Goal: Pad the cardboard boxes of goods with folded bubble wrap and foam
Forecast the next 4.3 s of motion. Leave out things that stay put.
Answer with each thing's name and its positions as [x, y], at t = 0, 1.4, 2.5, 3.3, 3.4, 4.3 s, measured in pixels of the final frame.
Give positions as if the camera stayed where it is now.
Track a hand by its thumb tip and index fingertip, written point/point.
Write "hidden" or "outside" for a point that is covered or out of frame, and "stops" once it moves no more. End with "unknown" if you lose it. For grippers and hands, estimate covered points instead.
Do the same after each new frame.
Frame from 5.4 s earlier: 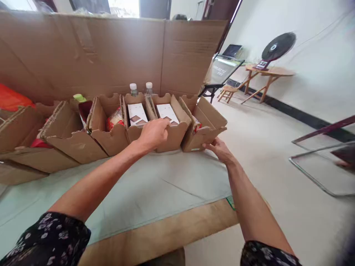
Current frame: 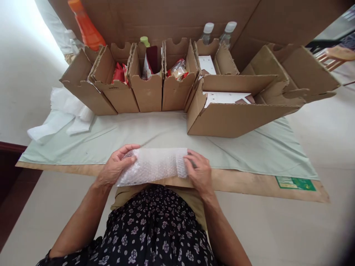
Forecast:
bubble wrap strip: [154, 165] [162, 153] [162, 153] [165, 157] [166, 160] [162, 153]
left hand: [139, 156]/[138, 146] [162, 160]/[163, 144] [146, 151]/[144, 137] [127, 150]/[127, 149] [126, 144]/[126, 142] [150, 188]/[157, 174]
right hand: [185, 157]/[182, 156] [163, 155]/[161, 142] [177, 152]/[176, 140] [199, 154]/[199, 156] [201, 160]/[200, 157] [175, 175]/[171, 176]

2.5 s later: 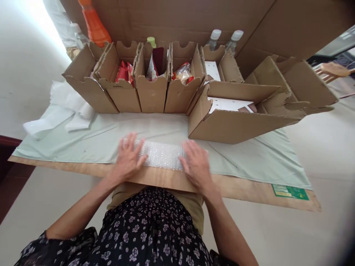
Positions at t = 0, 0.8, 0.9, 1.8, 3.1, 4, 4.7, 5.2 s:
bubble wrap strip: [162, 155] [165, 159] [166, 162] [162, 156] [160, 144] [159, 148] [157, 152] [185, 162]
left hand: [146, 152]/[145, 138] [126, 150]/[127, 149] [126, 144]/[126, 142] [149, 190]/[157, 176] [157, 168]/[157, 156] [153, 160]/[154, 149] [155, 157]/[154, 151] [182, 161]/[182, 149]
right hand: [178, 155]/[177, 142] [199, 158]/[199, 160] [201, 164]/[200, 161] [175, 178]/[171, 179] [169, 166]/[163, 161] [166, 161]/[162, 153] [164, 157]/[161, 152] [195, 168]/[190, 165]

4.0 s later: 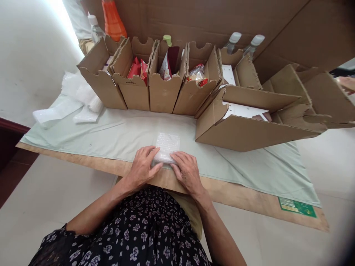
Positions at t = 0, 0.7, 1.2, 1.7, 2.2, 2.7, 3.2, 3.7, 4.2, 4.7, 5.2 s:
cardboard box with white carton: [251, 120] [251, 120] [251, 120] [251, 120] [251, 120] [251, 120] [278, 134] outside [274, 153] [255, 154] [262, 153]
bubble wrap strip: [166, 149] [164, 153] [194, 166] [311, 123] [294, 122] [288, 121] [345, 126] outside [337, 165] [303, 155] [289, 172]
left hand: [159, 160]/[161, 149] [162, 158]/[161, 152] [192, 165]/[191, 153] [231, 123]/[244, 121] [227, 122]/[242, 122] [222, 130]/[228, 100] [241, 153]/[232, 112] [256, 157]/[224, 106] [225, 171]/[212, 133] [222, 173]/[212, 141] [238, 148]/[227, 127]
right hand: [173, 163]/[169, 154] [171, 159]/[168, 153] [204, 173]/[198, 169] [336, 123]/[330, 125] [307, 116]/[305, 119] outside [315, 158]/[314, 155] outside [295, 187]/[314, 178] [295, 179]/[295, 165] [265, 187]/[288, 173]

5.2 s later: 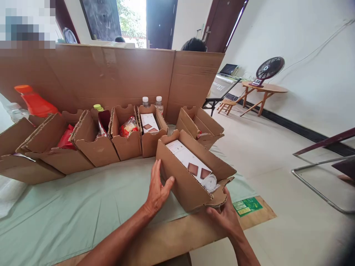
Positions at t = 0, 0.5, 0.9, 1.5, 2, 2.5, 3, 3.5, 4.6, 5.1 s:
cardboard box with white carton: [192, 171] [197, 162] [199, 161] [191, 146] [181, 133] [173, 120] stops
cardboard box with white carton: [151, 130] [151, 130] [151, 130] [151, 130] [151, 130] [152, 130] [188, 187] [169, 184] [163, 157] [163, 157]
bubble wrap strip: [210, 182] [212, 173] [215, 172] [199, 157] hidden hidden hidden hidden hidden hidden
left hand: [171, 176]/[161, 160] [190, 179]/[177, 159] [193, 180]/[181, 160] [190, 181]/[180, 158] [177, 166]/[172, 148] [165, 205]/[170, 186] [121, 211]/[113, 186] [139, 221]/[133, 196] [135, 191]/[125, 168] outside
right hand: [205, 203]/[215, 179] [201, 187]/[203, 172] [201, 189]/[204, 179] [191, 171]/[196, 163] [184, 151]/[187, 151] [159, 139]/[156, 127] [230, 217]/[223, 197] [188, 207]/[194, 197] [183, 185]/[190, 171] unknown

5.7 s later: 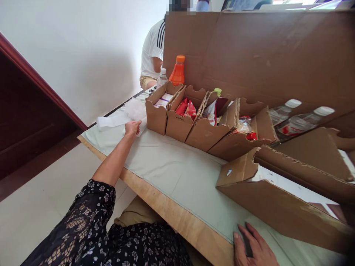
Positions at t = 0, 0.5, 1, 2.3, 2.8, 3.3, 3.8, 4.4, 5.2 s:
bubble wrap strip: [139, 120] [133, 133] [190, 199] [209, 217] [215, 218] [205, 207] [210, 212] [211, 214] [207, 215]
left hand: [141, 120]/[139, 122] [132, 142]/[132, 143] [176, 200]/[176, 205] [185, 184]/[185, 168] [180, 187]/[178, 177] [185, 198]/[191, 179] [185, 200]/[191, 182] [189, 207]/[197, 194] [172, 180]/[173, 180]
right hand: [237, 234]/[237, 226] [238, 234]/[237, 227] [193, 215]/[208, 194] [237, 236]/[243, 228] [265, 244]/[268, 230] [213, 216]/[220, 199] [233, 235]/[242, 219] [221, 229]/[225, 213] [254, 248]/[253, 246]

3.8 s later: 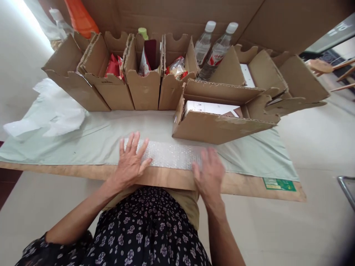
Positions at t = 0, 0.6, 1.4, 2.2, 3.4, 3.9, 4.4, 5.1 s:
bubble wrap strip: [169, 156] [171, 156] [169, 158] [145, 152] [146, 141] [148, 141] [149, 142] [151, 148]
left hand: [149, 158]/[149, 141] [155, 162]/[158, 148] [134, 149]/[135, 148] [131, 184]/[142, 169] [136, 168]/[141, 165] [138, 155]/[141, 151] [138, 161]/[143, 153] [142, 155]/[145, 149]
right hand: [189, 161]/[193, 147] [181, 162]/[182, 150] [202, 161]/[203, 160] [165, 172]/[153, 159] [151, 169]/[147, 163] [156, 165]/[152, 158] [155, 160]/[151, 157] [157, 159]/[155, 150]

